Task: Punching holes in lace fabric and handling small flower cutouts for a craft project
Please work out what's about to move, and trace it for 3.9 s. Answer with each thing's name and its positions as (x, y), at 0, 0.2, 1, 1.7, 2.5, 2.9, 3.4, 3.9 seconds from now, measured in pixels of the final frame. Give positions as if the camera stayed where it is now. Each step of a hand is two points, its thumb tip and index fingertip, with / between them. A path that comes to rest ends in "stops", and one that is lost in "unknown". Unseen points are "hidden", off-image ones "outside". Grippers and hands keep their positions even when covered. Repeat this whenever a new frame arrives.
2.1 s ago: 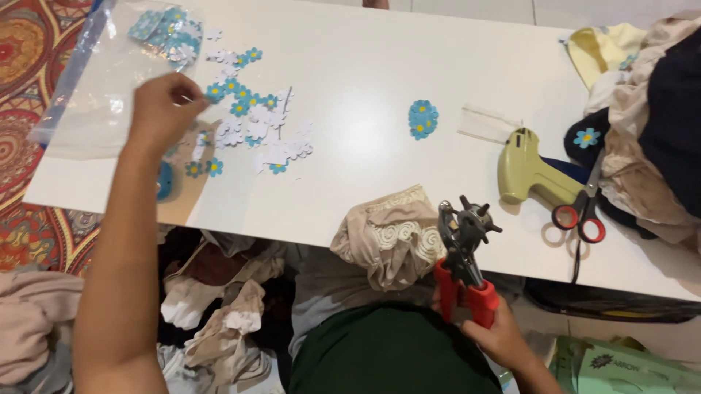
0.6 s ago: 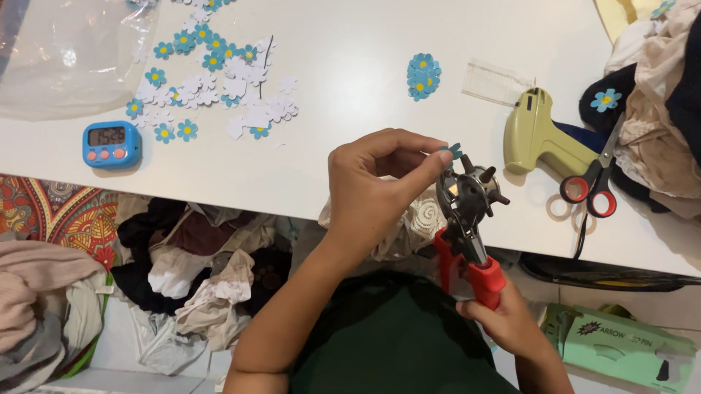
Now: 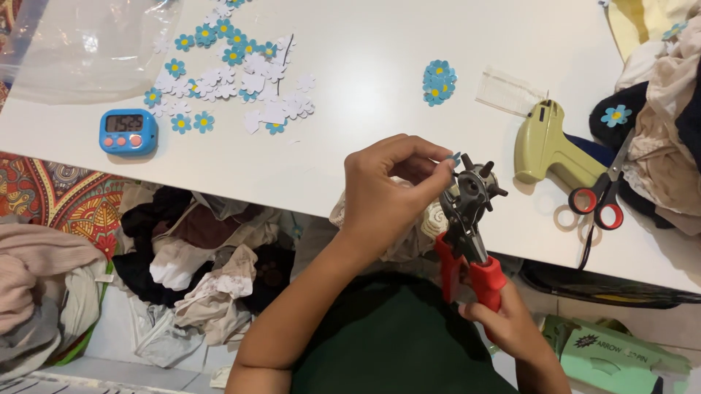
red-handled rotary hole punch pliers: (468, 228) (467, 228) (466, 227) (501, 254) (480, 265) (469, 248) (477, 245) (487, 243)
blue flower cutout: (455, 159) (456, 157) (457, 164) (510, 205) (488, 207) (479, 189) (456, 112) hidden
left hand: (448, 164)/(452, 163) (450, 162)/(451, 162) (452, 165)/(452, 164) (522, 335)/(487, 212) (499, 221)/(492, 197) (470, 189)/(472, 190) (448, 117)/(450, 113) (379, 44)/(385, 32)
right hand: (465, 308)/(461, 276) (464, 304)/(460, 265) (460, 297)/(450, 268) (455, 322)/(461, 300) (445, 299)/(440, 287) (447, 307)/(435, 272) (453, 309)/(443, 259) (458, 309)/(451, 260)

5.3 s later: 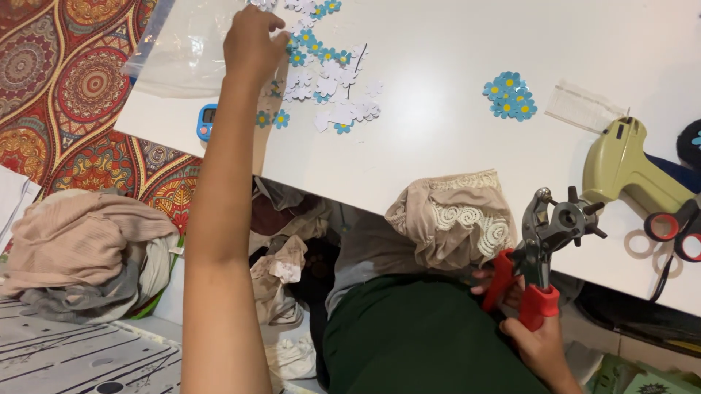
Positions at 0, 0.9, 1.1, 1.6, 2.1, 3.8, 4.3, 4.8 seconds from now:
red-handled rotary hole punch pliers: (537, 257) (532, 264) (531, 263) (524, 259) (523, 261) (542, 288) (548, 284) (540, 297)
blue flower cutout: hidden (522, 194) (529, 198) (528, 189) (534, 193) hidden hidden (536, 250)
left hand: (285, 30)/(283, 26) (518, 196)/(509, 188) (526, 197)/(516, 192) (522, 192)/(518, 189) (529, 197)/(526, 192) (579, 364)/(553, 236) (546, 334)/(549, 253) (563, 376)/(558, 231)
right hand: (501, 320)/(494, 268) (501, 325)/(492, 272) (500, 326)/(487, 278) (500, 327)/(487, 281) (498, 317)/(494, 287) unknown

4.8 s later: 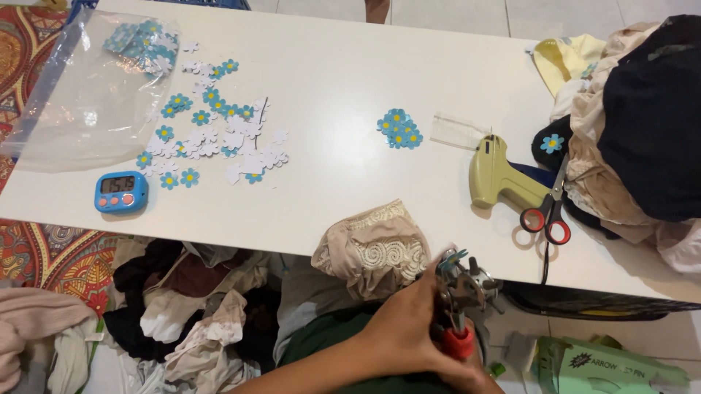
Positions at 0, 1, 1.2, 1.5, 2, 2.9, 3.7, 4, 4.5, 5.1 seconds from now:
red-handled rotary hole punch pliers: (457, 303) (429, 291) (418, 283) (423, 286) (444, 280) (452, 278) (456, 275) (445, 272) (437, 276) (433, 275)
blue flower cutout: (453, 259) (413, 245) (383, 211) (413, 124) (433, 117) hidden hidden hidden hidden hidden
left hand: (474, 376)/(451, 243) (409, 244)/(412, 238) (388, 208)/(392, 214) (417, 119)/(423, 117) (434, 113)/(439, 104) (415, 117)/(424, 105) (374, 72)/(373, 53) (177, 77)/(188, 73) (167, 105)/(172, 80) (167, 83)/(174, 75)
right hand: outside/(424, 375) (425, 332)/(407, 314) (424, 339)/(401, 307) (426, 341)/(404, 307) (428, 337)/(412, 301) (431, 335)/(434, 304) (434, 333)/(440, 298) (424, 333)/(419, 301) (424, 336)/(410, 306) (427, 332)/(431, 320)

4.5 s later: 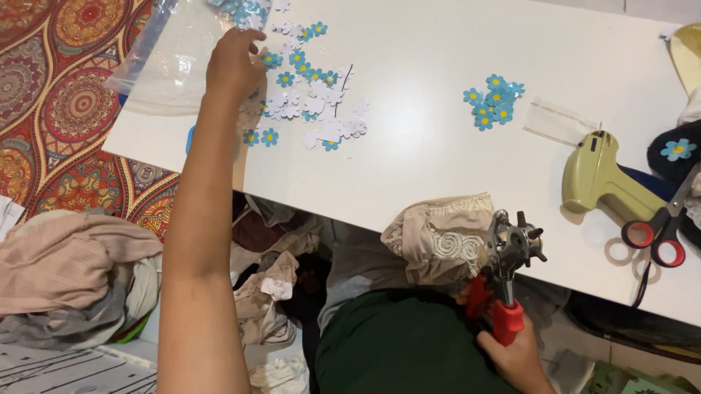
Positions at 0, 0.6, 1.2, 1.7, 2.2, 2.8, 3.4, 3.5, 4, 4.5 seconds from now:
red-handled rotary hole punch pliers: (503, 274) (496, 272) (496, 273) (500, 273) (502, 274) (504, 270) (555, 277) (550, 280) (520, 285) (507, 266)
blue flower cutout: hidden hidden (491, 202) (493, 213) (497, 210) (501, 208) (591, 226) (573, 232) (528, 227) (514, 215)
left hand: (255, 62)/(262, 38) (264, 38)/(272, 30) (487, 200)/(481, 195) (489, 209)/(484, 209) (491, 210)/(491, 212) (497, 212)/(491, 193) (547, 331)/(544, 230) (540, 329)/(540, 231) (530, 237)/(527, 202) (507, 208)/(515, 204)
right hand: (479, 332)/(468, 299) (479, 329)/(487, 317) (481, 333)/(493, 319) (483, 334)/(490, 319) (482, 328)/(485, 312) (482, 315)/(477, 301) (508, 350)/(509, 348) (504, 352)/(505, 348) (486, 319)/(479, 310) (495, 316)/(485, 297)

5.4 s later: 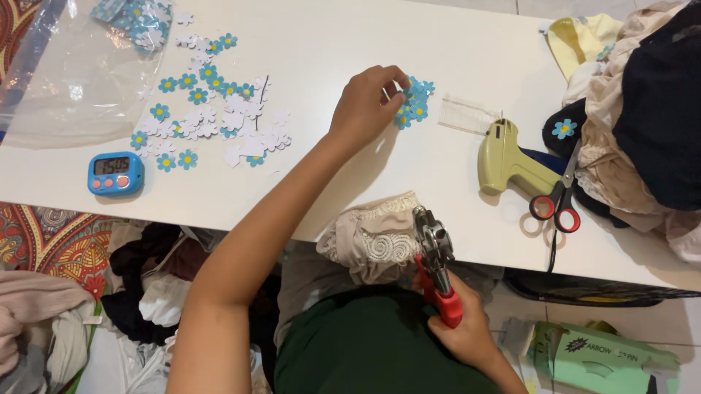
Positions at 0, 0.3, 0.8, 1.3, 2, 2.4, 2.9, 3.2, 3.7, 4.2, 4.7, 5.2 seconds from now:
red-handled rotary hole punch pliers: (436, 263) (445, 265) (441, 269) (451, 263) (448, 263) (449, 270) (456, 270) (436, 274) stops
blue flower cutout: (160, 112) (160, 112) (160, 112) (160, 112) (158, 111) (301, 157) (250, 123) (195, 96) stops
left hand: (398, 98)/(408, 93) (425, 113)/(420, 70) (424, 97)/(432, 93) (379, 97)/(368, 71) (151, 112)/(148, 104) (290, 160)/(291, 149) (241, 127)/(244, 115) (149, 84)/(163, 76) (129, 78)/(141, 74) (137, 85)/(142, 86) (133, 85)/(137, 64) (126, 82)/(138, 82)
right hand: (438, 316)/(420, 280) (441, 316)/(424, 282) (440, 317)/(423, 283) (437, 315)/(440, 291) (434, 316)/(442, 303) (440, 320)/(442, 291) (447, 323)/(450, 301) (435, 323)/(419, 293) stops

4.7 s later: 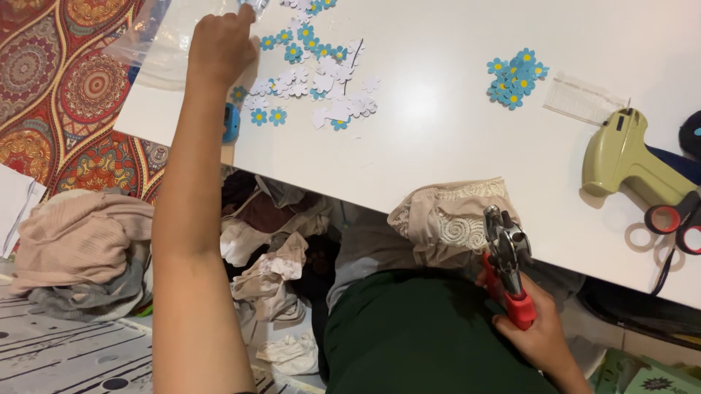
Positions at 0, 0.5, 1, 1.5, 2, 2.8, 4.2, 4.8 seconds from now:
red-handled rotary hole punch pliers: (506, 265) (508, 264) (514, 263) (529, 260) (524, 263) (521, 267) (517, 258) (509, 257)
blue flower cutout: hidden (243, 40) (269, 26) (486, 199) (501, 207) (502, 210) hidden hidden
left hand: (240, 39)/(246, 20) (236, 35)/(246, 36) (257, 26)/(258, 18) (487, 191)/(497, 184) (507, 203)/(505, 187) (505, 216)/(503, 197) (384, 47)/(381, 22) (256, 87)/(248, 87)
right hand: (499, 317)/(485, 279) (498, 317)/(485, 282) (502, 316)/(488, 284) (507, 317)/(517, 305) (503, 318)/(512, 296) (498, 311)/(516, 286) (499, 316)/(484, 289) (499, 318)/(479, 291)

